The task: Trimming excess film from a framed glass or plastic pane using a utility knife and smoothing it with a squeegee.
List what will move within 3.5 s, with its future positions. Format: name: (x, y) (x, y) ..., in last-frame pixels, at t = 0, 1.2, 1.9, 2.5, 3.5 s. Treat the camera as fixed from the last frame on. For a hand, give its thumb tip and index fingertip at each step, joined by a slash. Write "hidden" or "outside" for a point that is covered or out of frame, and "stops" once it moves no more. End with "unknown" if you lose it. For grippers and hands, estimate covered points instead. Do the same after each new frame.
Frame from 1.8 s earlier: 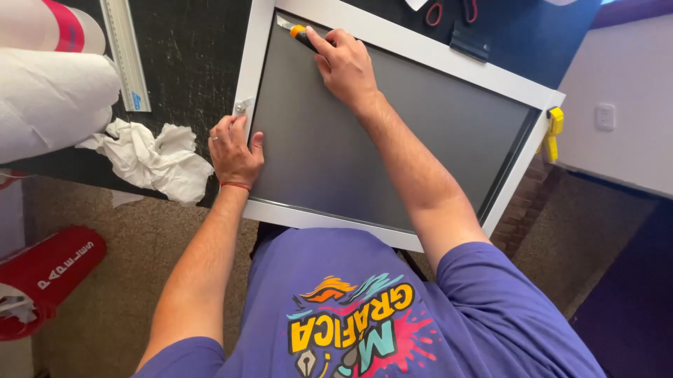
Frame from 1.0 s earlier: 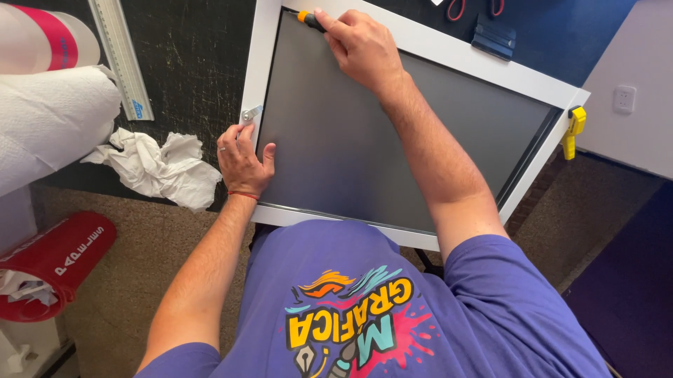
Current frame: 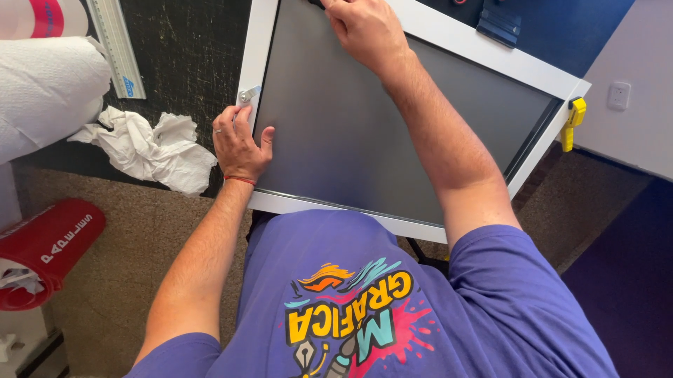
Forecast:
orange and black utility knife: (318, 3) (353, 19) (371, 25) (391, 34) (428, 51)
right hand: (344, 17)/(343, 25) (381, 29)/(386, 36) (398, 38)/(406, 46) (417, 47)/(424, 54) (451, 64)/(459, 73)

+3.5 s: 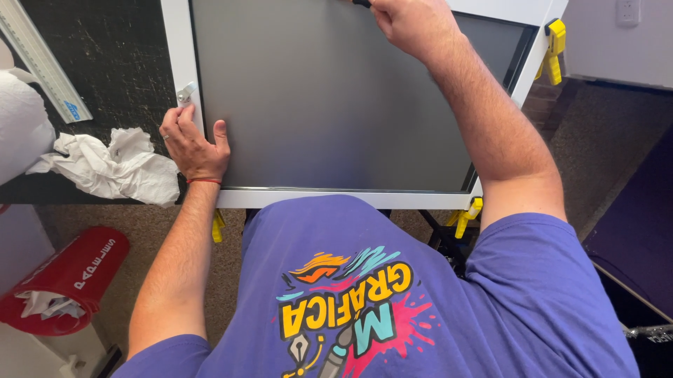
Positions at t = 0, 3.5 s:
left hand: (219, 121)/(192, 107) (317, 76)/outside

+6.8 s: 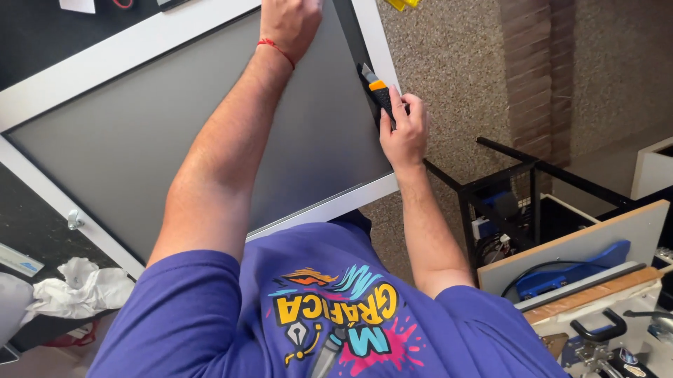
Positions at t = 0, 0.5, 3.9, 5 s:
orange and black utility knife: (381, 93) (379, 98) (235, 154) (235, 154)
black squeegee: (171, 3) (171, 3) (228, 21) (250, 80)
right hand: (383, 110)/(391, 87) (379, 113)/(387, 91) (258, 18)/(224, 6) (274, 128)/(277, 120)

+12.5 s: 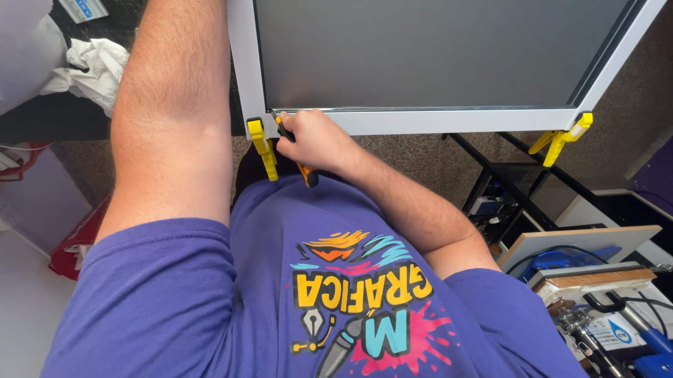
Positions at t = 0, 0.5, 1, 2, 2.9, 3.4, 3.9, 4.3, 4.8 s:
orange and black utility knife: (296, 149) (330, 122) (402, 140) (493, 41) stops
black squeegee: hidden hidden outside outside hidden hidden outside (281, 69) (277, 171)
thin translucent film trimmings: hidden hidden hidden outside (28, 185) (32, 107) (123, 12) (129, 60) (138, 133)
right hand: (281, 140)/(284, 126) (321, 112)/(322, 113) (392, 129)/(376, 100) outside unknown

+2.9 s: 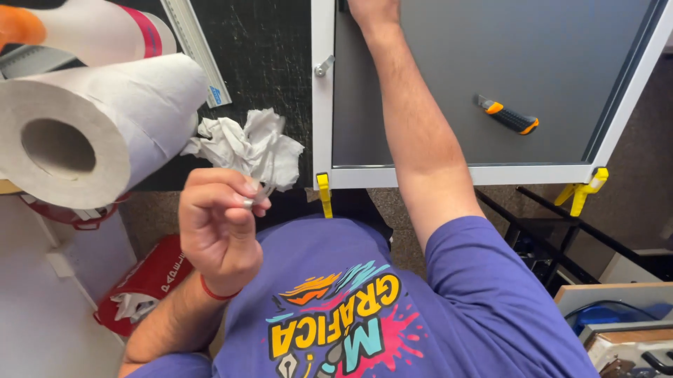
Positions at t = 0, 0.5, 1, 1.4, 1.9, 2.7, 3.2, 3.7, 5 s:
black squeegee: hidden hidden (344, 42) (347, 135) (370, 201) (436, 137) (475, 138) stops
thin translucent film trimmings: (253, 195) (261, 151) (302, 101) (312, 126) (327, 164) (381, 150) (455, 180) hidden hidden
left hand: (235, 214)/(240, 205) (244, 163)/(254, 159) (289, 96)/(293, 104) (300, 34)/(284, 69) (333, 152)/(330, 141) (374, 147)/(386, 141) (464, 185)/(459, 186) (519, 285)/(545, 272) (486, 346)/(494, 333)

